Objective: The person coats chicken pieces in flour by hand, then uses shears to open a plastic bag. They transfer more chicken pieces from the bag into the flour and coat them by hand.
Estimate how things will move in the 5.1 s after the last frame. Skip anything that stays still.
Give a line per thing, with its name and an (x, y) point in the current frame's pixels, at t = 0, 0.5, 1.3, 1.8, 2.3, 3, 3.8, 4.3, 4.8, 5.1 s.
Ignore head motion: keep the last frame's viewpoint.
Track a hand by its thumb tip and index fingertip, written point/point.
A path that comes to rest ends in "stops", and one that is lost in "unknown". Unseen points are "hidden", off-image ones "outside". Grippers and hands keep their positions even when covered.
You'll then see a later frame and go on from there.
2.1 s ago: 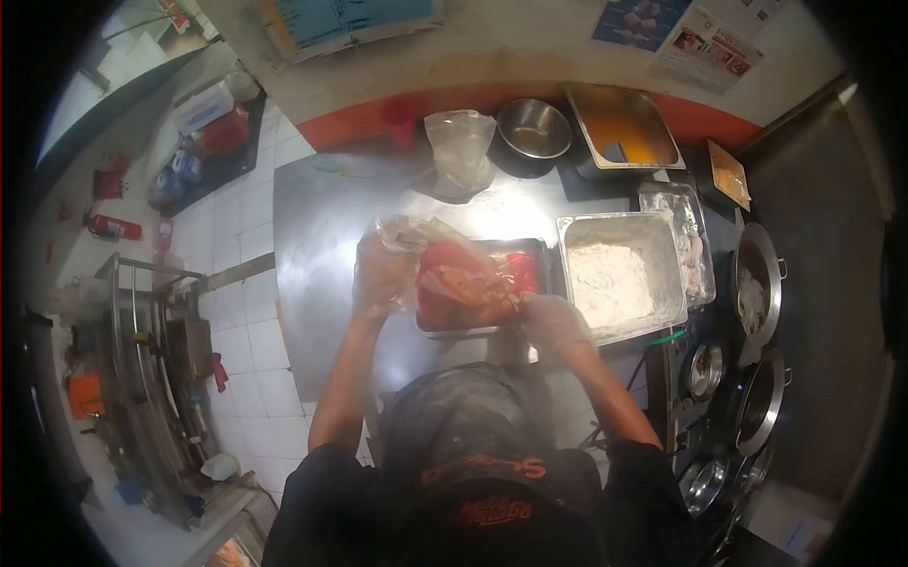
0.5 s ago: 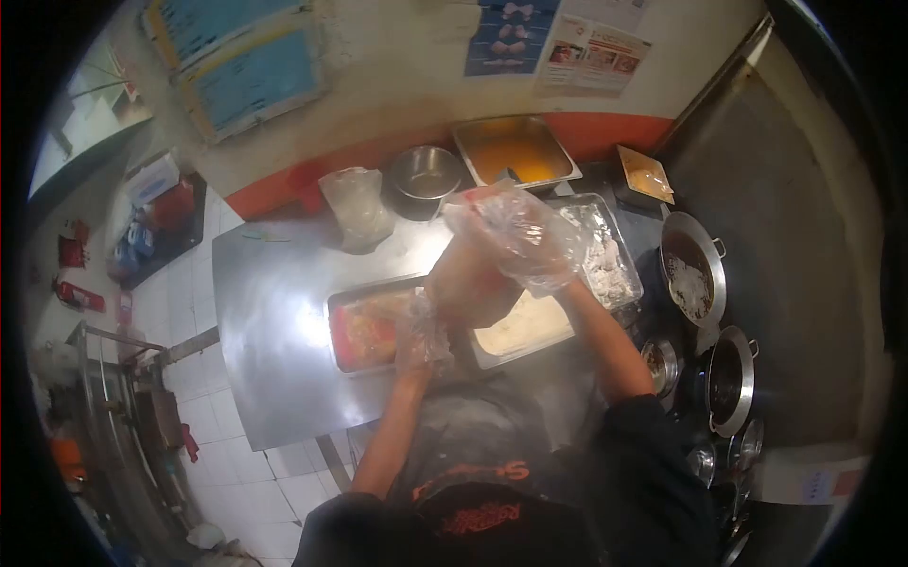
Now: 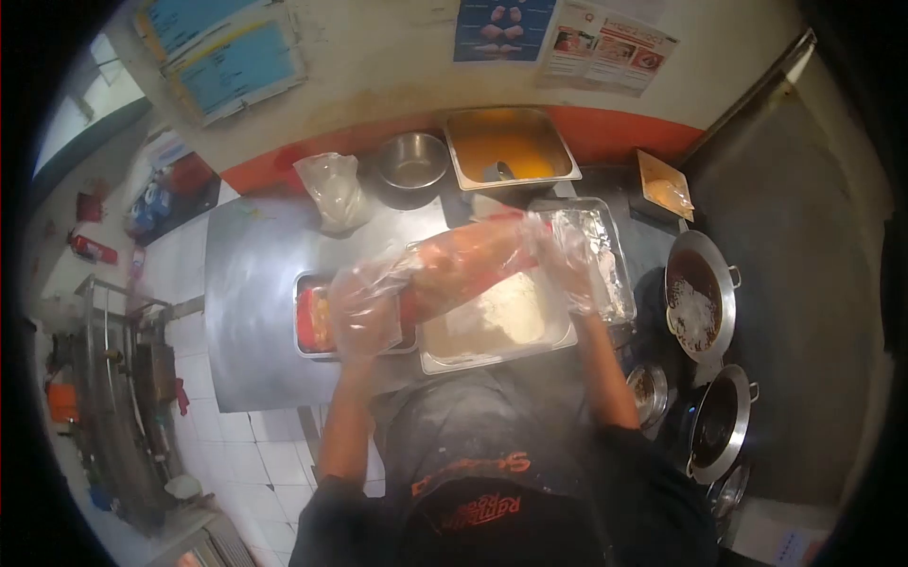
clear plastic chicken bag with red print: (465, 265) (444, 285) (435, 306) (475, 272) (306, 279) (164, 372) hidden hidden hidden hidden
clear plastic bag of flour: (333, 191) (333, 191) (333, 191) (333, 191) (333, 191) (333, 191) (333, 203) (336, 166) (457, 228) (470, 229)
batch of raw chicken pieces: (461, 265) (460, 303) (492, 320) (499, 309) stops
left hand: (396, 288)/(398, 269) (350, 275)/(349, 250) (364, 290)/(370, 280) (446, 221)/(436, 189) (264, 335)/(264, 320) (223, 497)/(233, 493) (225, 427)/(224, 417) (324, 266)/(313, 243) (446, 248)/(434, 216) (453, 253)/(446, 219)
right hand: (538, 234)/(530, 222) (509, 282)/(505, 272) (514, 281)/(520, 278) (546, 274)/(549, 277) (359, 180)/(375, 167) (148, 345)/(155, 336) (301, 176)/(309, 172) (389, 121)/(385, 119) (552, 210)/(542, 206) (574, 223)/(565, 218)

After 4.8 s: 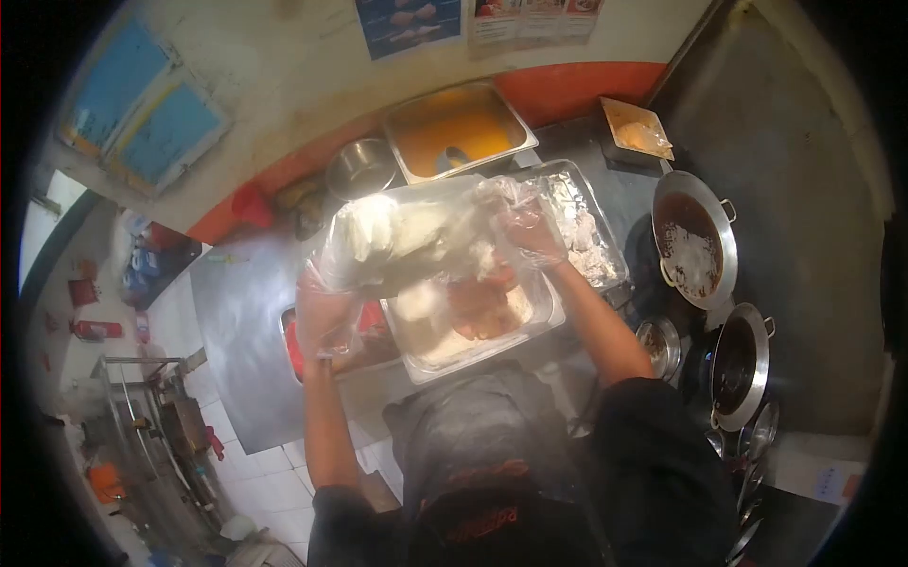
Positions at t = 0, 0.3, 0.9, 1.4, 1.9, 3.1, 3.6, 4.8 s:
clear plastic bag of flour: (404, 238) (418, 235) (449, 282) (431, 262) (301, 225) (293, 205) stops
left hand: (377, 277)/(360, 246) (389, 278)/(374, 244) (377, 327)/(365, 297) (389, 327)/(373, 299) (300, 248)/(299, 220) (442, 298)/(435, 285) (468, 318)/(465, 313) (494, 333)/(488, 333)
right hand: (489, 201)/(481, 198) (517, 210)/(508, 205) (533, 284)/(527, 265) (412, 247)/(404, 229) (184, 240)/(195, 221) (468, 276)/(465, 274) (479, 277)/(476, 256) (514, 324)/(509, 320)

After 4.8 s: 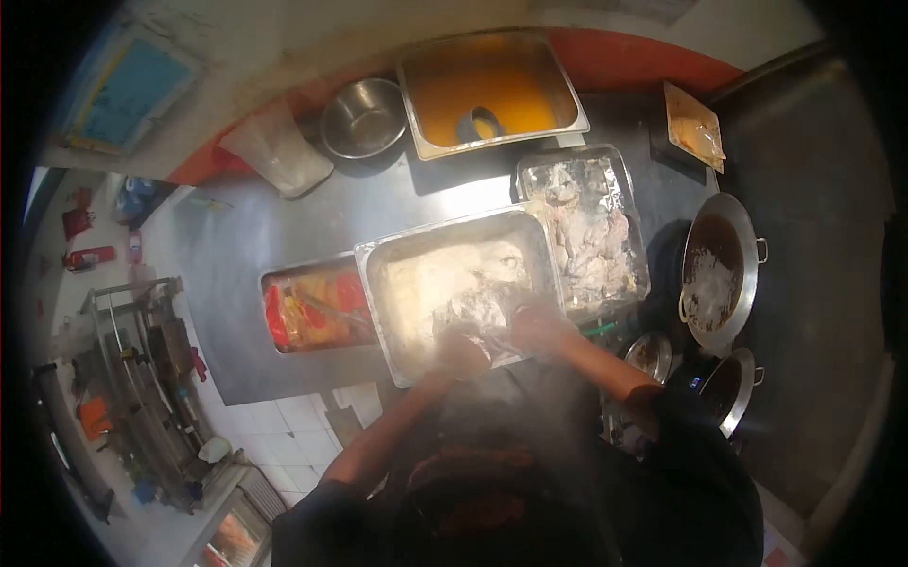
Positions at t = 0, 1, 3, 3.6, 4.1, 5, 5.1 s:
batch of raw chicken pieces: (485, 308) (469, 315) (466, 315) (457, 302) (457, 293) (457, 304) (456, 301)
left hand: (486, 344)/(480, 341) (445, 328)/(446, 314) (458, 334)/(457, 322) (446, 330)/(447, 310) (433, 296)/(429, 279) (440, 307)/(438, 290) (441, 306)/(440, 290)
right hand: (510, 332)/(506, 324) (468, 292)/(475, 278) (467, 324)/(478, 303) (487, 324)/(490, 307) (475, 287)/(476, 278) (490, 313)/(487, 296) (492, 305)/(491, 288)

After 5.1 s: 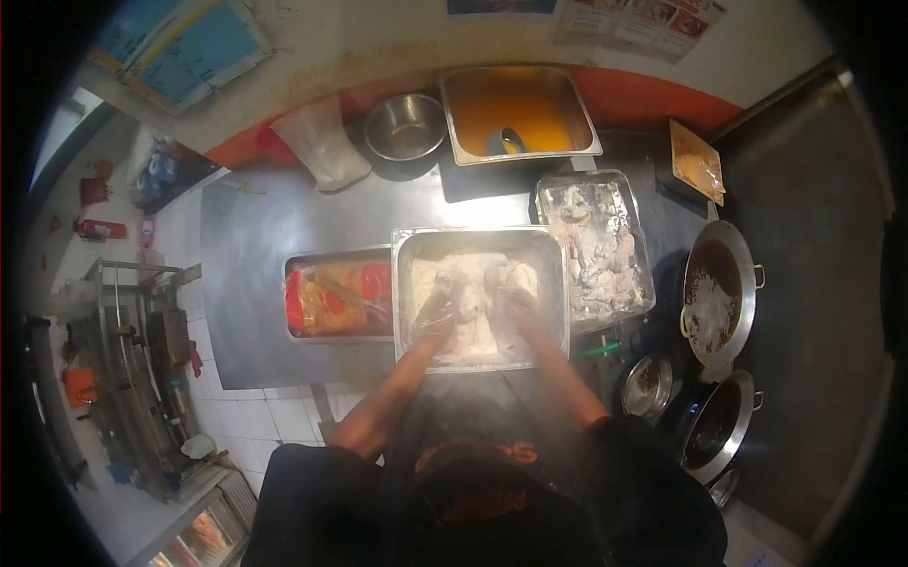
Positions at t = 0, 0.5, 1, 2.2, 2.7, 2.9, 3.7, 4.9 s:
left hand: (461, 302)/(461, 289) (452, 306)/(454, 305) (447, 308)/(453, 296) (431, 309)/(434, 294) (449, 308)/(450, 294) (448, 286)/(450, 277) (439, 272)/(447, 269) (449, 256)/(460, 250)
right hand: (507, 310)/(507, 295) (484, 306)/(500, 304) (493, 323)/(490, 308) (508, 298)/(506, 295) (519, 288)/(522, 296) (496, 274)/(505, 278) (504, 266)/(514, 269) (492, 258)/(499, 259)

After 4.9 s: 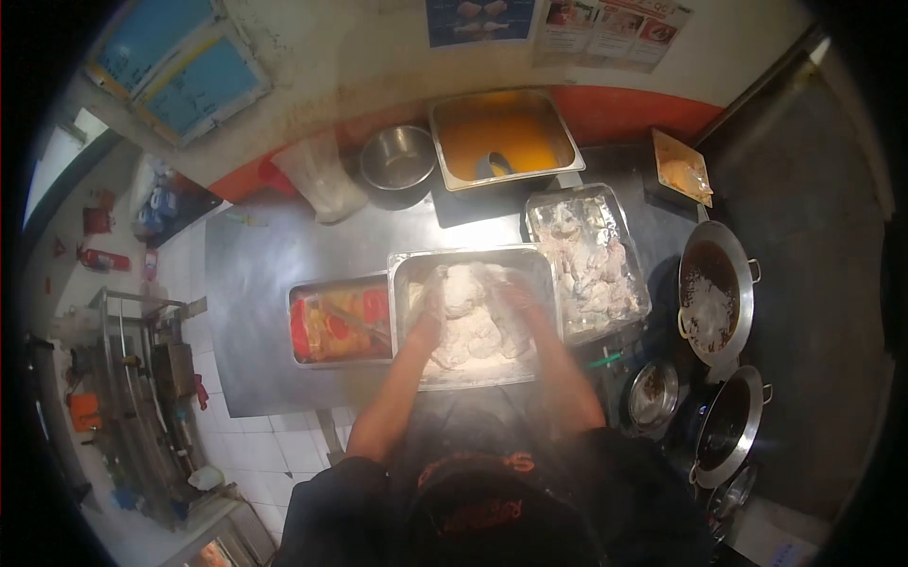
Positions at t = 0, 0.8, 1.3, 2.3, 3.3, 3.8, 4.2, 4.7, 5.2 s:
batch of raw chicken pieces: (468, 312) (472, 314) (462, 316) (472, 320) (458, 316) (461, 315) (453, 325) (466, 313) (469, 318)
left hand: (445, 277)/(456, 271) (447, 293)/(451, 289) (428, 310)/(424, 299) (474, 303)/(459, 297) (468, 290)/(468, 283) (463, 277)/(463, 279) (451, 297)/(443, 291) (449, 303)/(439, 295) (430, 314)/(423, 294)
right hand: (486, 277)/(494, 278) (506, 310)/(506, 301) (496, 313)/(502, 298) (480, 313)/(495, 310) (462, 300)/(475, 292) (478, 301)/(488, 297) (481, 298)/(485, 287) (484, 291)/(480, 280) (515, 294)/(512, 282)

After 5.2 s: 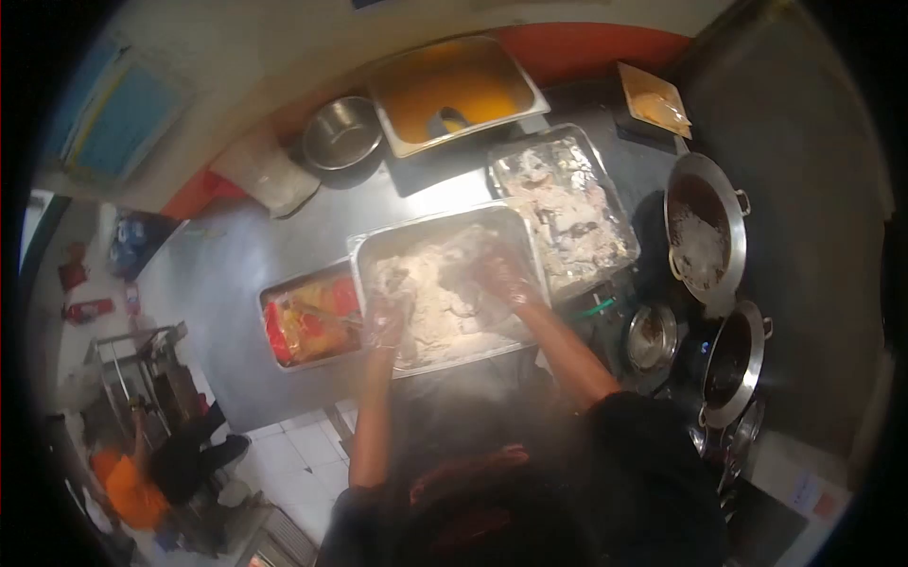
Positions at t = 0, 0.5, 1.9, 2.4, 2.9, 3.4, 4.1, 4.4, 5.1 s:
left hand: (401, 295)/(391, 275) (421, 311)/(414, 304) (434, 268)/(430, 267) (425, 267)/(427, 265) (420, 271)/(420, 260) (417, 271)/(414, 272) (421, 291)/(414, 284) (431, 300)/(421, 271) (459, 267)/(443, 260)
right hand: (487, 261)/(483, 246) (556, 213)/(563, 203) (460, 260)/(467, 252) (448, 258)/(454, 255) (451, 263)/(455, 260) (481, 272)/(481, 260) (481, 255)/(484, 246) (492, 254)/(493, 246) (531, 267)/(533, 239)

